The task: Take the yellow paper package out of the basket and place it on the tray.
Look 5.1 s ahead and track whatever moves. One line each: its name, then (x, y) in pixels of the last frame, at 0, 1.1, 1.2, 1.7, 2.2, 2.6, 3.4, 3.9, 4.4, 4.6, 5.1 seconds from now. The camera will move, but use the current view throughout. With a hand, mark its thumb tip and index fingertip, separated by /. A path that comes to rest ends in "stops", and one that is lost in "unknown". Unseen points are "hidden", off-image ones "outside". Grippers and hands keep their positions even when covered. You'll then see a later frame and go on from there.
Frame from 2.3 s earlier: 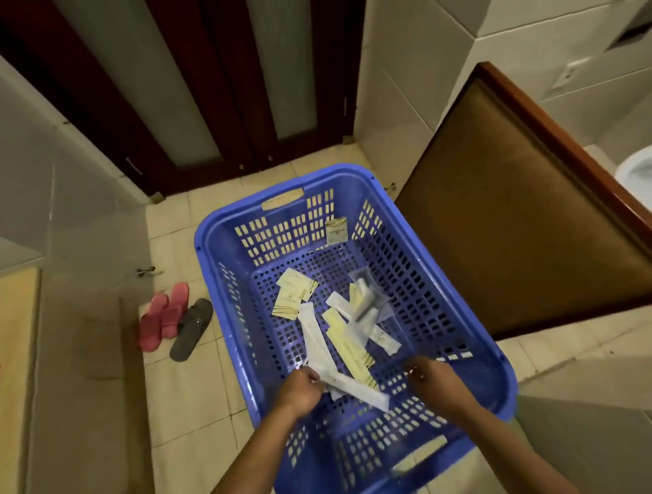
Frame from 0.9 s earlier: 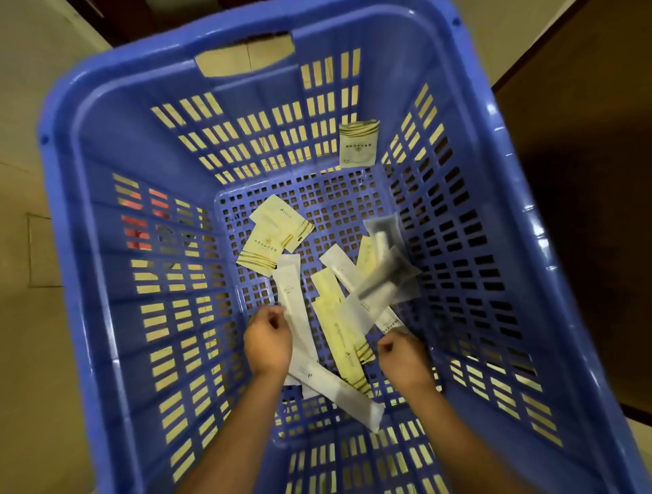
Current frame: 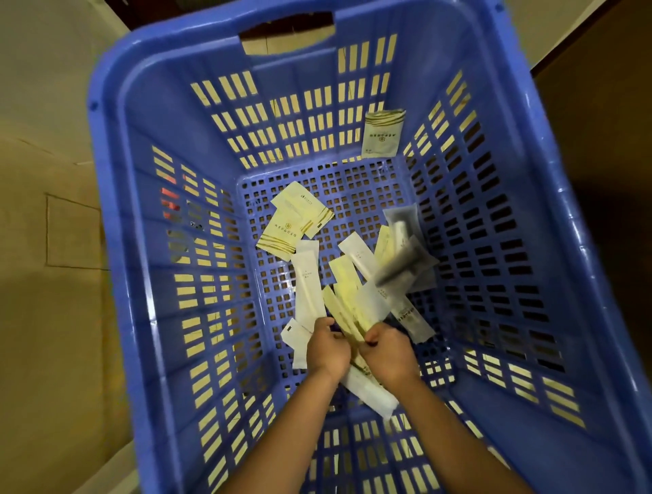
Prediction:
long yellow paper packet: (347, 326) (413, 307) (416, 310) (627, 413) hidden hidden hidden hidden hidden hidden outside
long yellow paper packet: (350, 291) (350, 297) (347, 306) (379, 302) hidden hidden hidden hidden hidden hidden outside
left hand: (335, 334)/(334, 319) (351, 317)/(345, 314) (353, 305)/(348, 309) (415, 342)/(383, 317) unknown
right hand: (362, 339)/(364, 343) (424, 320)/(423, 296) (428, 325)/(425, 300) outside unknown

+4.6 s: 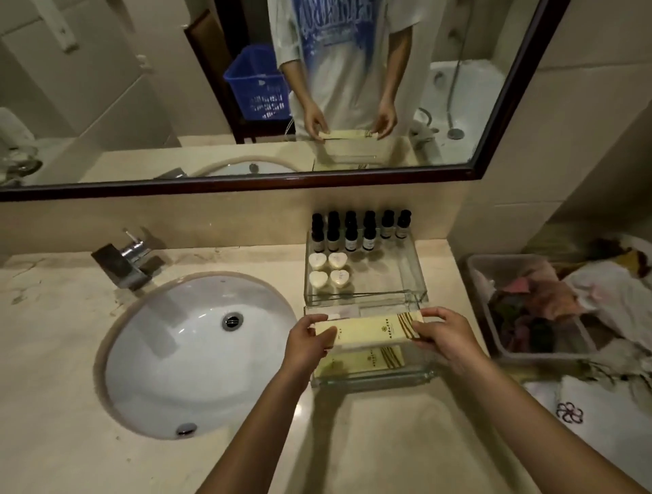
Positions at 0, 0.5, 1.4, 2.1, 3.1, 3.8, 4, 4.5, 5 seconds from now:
long yellow paper packet: (369, 330) (366, 352) (361, 364) (363, 362) (358, 386) hidden hidden hidden hidden
long yellow paper packet: (369, 332) (366, 354) (361, 366) (363, 364) (359, 388) hidden hidden hidden hidden
left hand: (335, 327)/(330, 316) (337, 347)/(334, 333) (340, 364)/(332, 350) (334, 353)/(332, 337) (254, 401)/(243, 390) unknown
right hand: (411, 324)/(414, 313) (396, 346)/(392, 336) (387, 360)/(377, 344) (387, 348)/(382, 323) (356, 339)/(350, 331) unknown

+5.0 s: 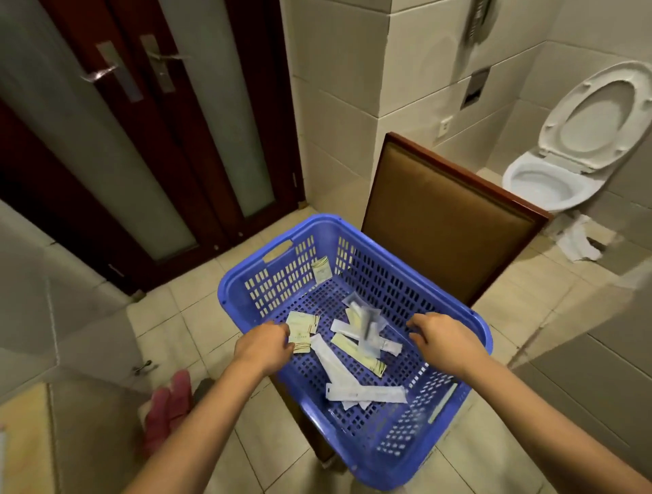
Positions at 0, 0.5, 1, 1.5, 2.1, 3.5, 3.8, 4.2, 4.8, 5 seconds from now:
long yellow paper packet: (359, 354) (359, 354) (359, 354) (351, 349) (362, 331) (409, 333) (478, 363) outside hidden hidden
left hand: (295, 336)/(287, 331) (324, 342)/(319, 344) (346, 352)/(344, 351) (350, 359)/(350, 355) (348, 340)/(353, 335) (383, 343)/(381, 350) (415, 336)/(421, 337) outside unknown
right hand: (409, 328)/(405, 319) (372, 326)/(369, 325) (357, 343)/(350, 337) (357, 355)/(362, 344) (370, 336)/(371, 335) (441, 314)/(437, 315) (546, 386)/(549, 393) unknown

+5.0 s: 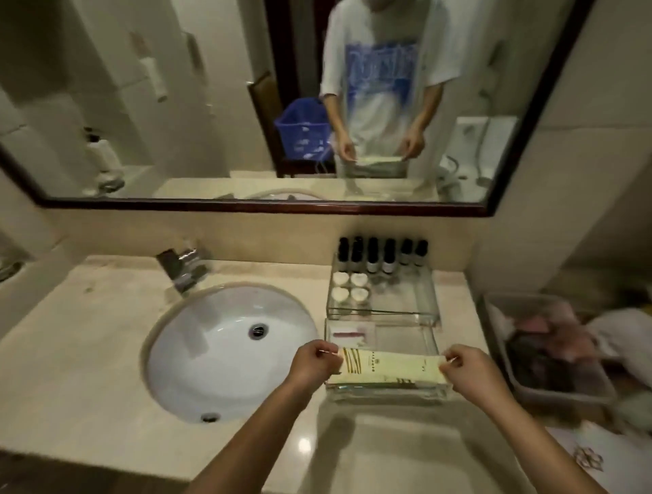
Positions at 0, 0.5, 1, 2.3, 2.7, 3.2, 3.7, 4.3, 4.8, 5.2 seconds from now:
long yellow paper packet: (389, 367) (385, 326) (363, 337) (378, 370) (377, 371) (373, 369) (343, 386) hidden hidden hidden
left hand: (338, 359)/(339, 353) (340, 306)/(344, 301) (356, 320)/(356, 317) (345, 364)/(350, 359) (355, 370)/(353, 355) (355, 368)/(345, 353) (231, 426)/(229, 406) unknown
right hand: (440, 365)/(436, 363) (429, 342)/(427, 338) (378, 349)/(379, 344) (400, 357)/(398, 355) (394, 373)/(390, 357) (388, 358)/(388, 351) (300, 355)/(294, 354) unknown

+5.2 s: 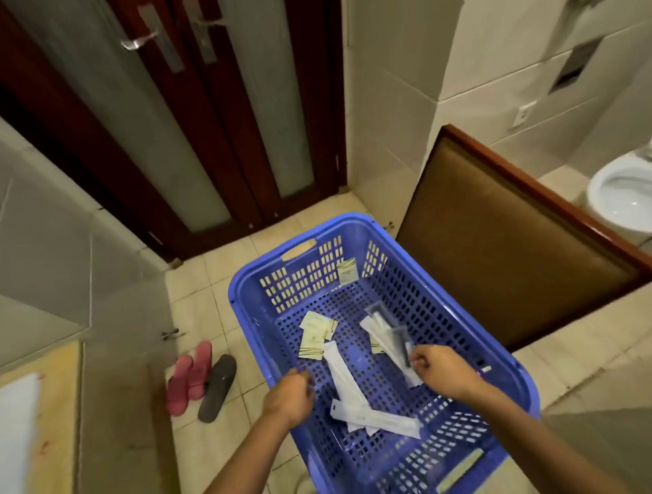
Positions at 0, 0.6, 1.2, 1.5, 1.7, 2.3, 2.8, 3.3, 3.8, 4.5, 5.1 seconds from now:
square yellow paper sachet: (312, 345) (312, 345) (323, 330) (331, 318) (332, 316) (323, 320) (341, 297) (415, 348) hidden hidden hidden
square yellow paper sachet: (320, 325) (320, 325) (329, 317) (337, 312) (342, 312) (357, 327) (365, 297) (431, 353) hidden hidden hidden
left hand: (311, 384)/(311, 383) (302, 322)/(293, 316) (316, 318)/(315, 323) (331, 312)/(329, 314) (339, 315)/(330, 314) (322, 316)/(315, 312) (334, 294)/(335, 291) (406, 333)/(412, 330) unknown
right hand: (414, 357)/(410, 364) (350, 327)/(348, 332) (333, 328)/(341, 308) (339, 320)/(343, 306) (351, 317)/(351, 321) (362, 325)/(360, 329) (371, 298)/(364, 304) (432, 367)/(424, 359) unknown

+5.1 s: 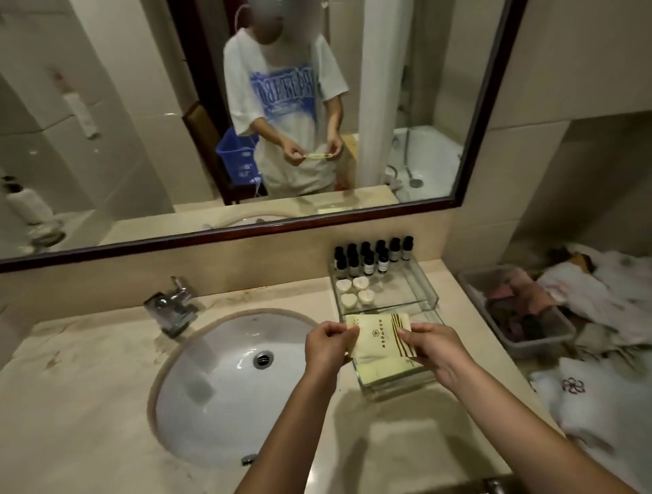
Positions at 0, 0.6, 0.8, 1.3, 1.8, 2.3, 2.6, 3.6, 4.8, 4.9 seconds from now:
square yellow paper sachet: (379, 336) (434, 330) (429, 320) (411, 316) (409, 316) (410, 321) (409, 320) (410, 316) hidden hidden
square yellow paper sachet: (382, 335) (436, 329) (430, 319) (412, 315) (410, 315) (411, 320) (411, 319) (411, 315) hidden hidden
left hand: (355, 328)/(349, 331) (411, 333)/(409, 330) (410, 326)/(406, 323) (394, 320)/(393, 317) (405, 331)/(389, 310) (407, 356)/(397, 338) (408, 351)/(396, 338) (363, 350)/(352, 349) unknown
right hand: (396, 336)/(399, 329) (455, 333)/(453, 326) (448, 317)/(451, 313) (434, 310)/(425, 310) (432, 311)/(425, 310) (432, 344)/(424, 322) (430, 336)/(422, 323) (412, 311)/(407, 310) unknown

